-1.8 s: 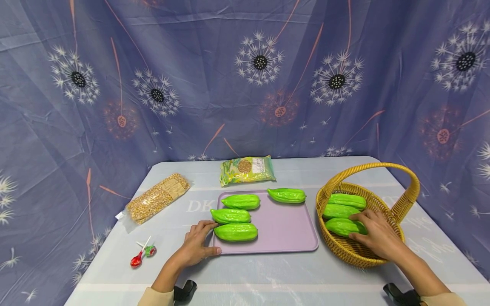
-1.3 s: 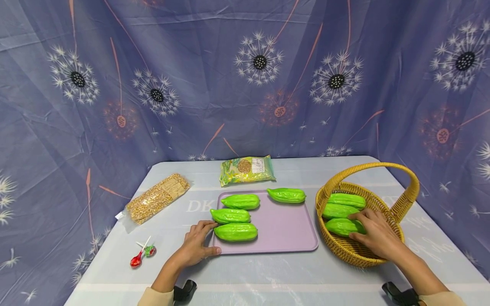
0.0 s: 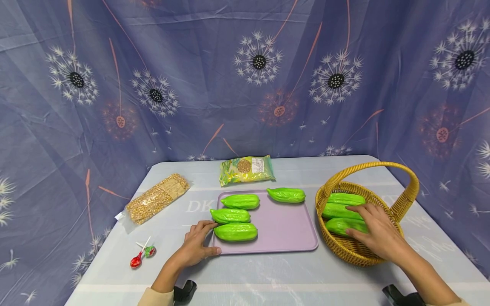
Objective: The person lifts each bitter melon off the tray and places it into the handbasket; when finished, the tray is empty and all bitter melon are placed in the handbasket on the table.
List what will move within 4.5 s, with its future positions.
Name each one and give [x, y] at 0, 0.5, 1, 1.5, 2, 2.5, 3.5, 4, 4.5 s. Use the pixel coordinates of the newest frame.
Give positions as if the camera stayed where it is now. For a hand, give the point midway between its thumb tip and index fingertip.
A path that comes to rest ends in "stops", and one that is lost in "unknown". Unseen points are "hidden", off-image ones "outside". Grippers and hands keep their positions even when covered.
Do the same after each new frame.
right hand: [349, 222] [334, 223] [314, 227] [293, 220] [286, 210] [282, 201] [281, 193] [282, 193] [281, 197]

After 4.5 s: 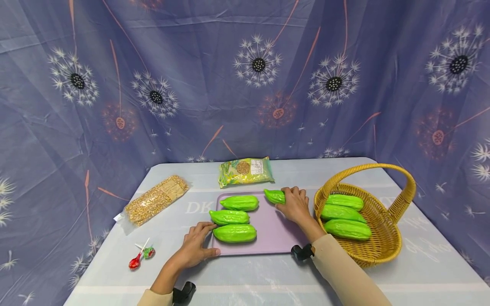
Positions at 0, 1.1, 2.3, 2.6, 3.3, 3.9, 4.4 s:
green bitter melon: [281, 197] [279, 203] [274, 201] [277, 204] [299, 213] [332, 221] [352, 230]
right hand: [280, 198] [279, 205] [276, 203] [279, 206] [302, 215] [336, 223] [357, 231]

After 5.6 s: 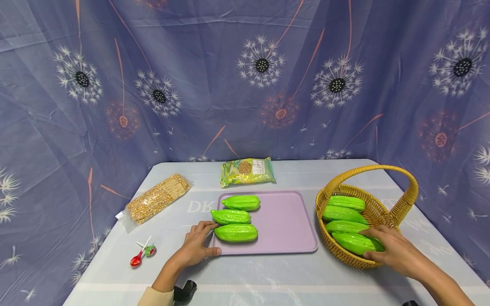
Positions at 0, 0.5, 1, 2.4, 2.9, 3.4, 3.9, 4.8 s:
right hand: [364, 248] [361, 250] [359, 249] [337, 237] [308, 237] [279, 236] [257, 236] [241, 233]

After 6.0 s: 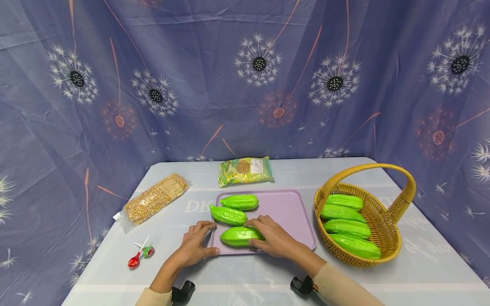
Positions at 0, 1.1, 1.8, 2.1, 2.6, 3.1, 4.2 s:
green bitter melon: [241, 236] [250, 237] [271, 224] [284, 221] [316, 219] [345, 219] [368, 222]
right hand: [247, 237] [256, 236] [279, 226] [293, 225] [330, 225] [360, 224] [378, 226]

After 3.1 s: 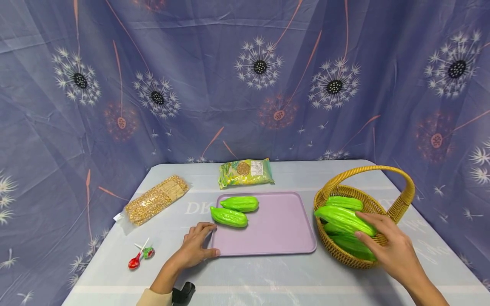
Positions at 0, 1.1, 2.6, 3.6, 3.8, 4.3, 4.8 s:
green bitter melon: [345, 220] [368, 224] [374, 222] stops
right hand: [359, 225] [377, 228] [384, 233] stops

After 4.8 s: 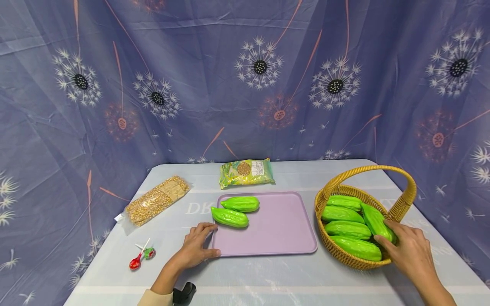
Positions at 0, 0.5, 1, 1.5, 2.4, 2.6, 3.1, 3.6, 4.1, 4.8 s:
green bitter melon: [230, 218] [230, 218] [230, 218] [230, 218] [230, 218] [230, 218] [230, 217] [232, 218] [241, 228] [255, 232]
right hand: [383, 231] [374, 226] [334, 227] [295, 225] [248, 219] [243, 219] [235, 220] [239, 221] [250, 230] [262, 237]

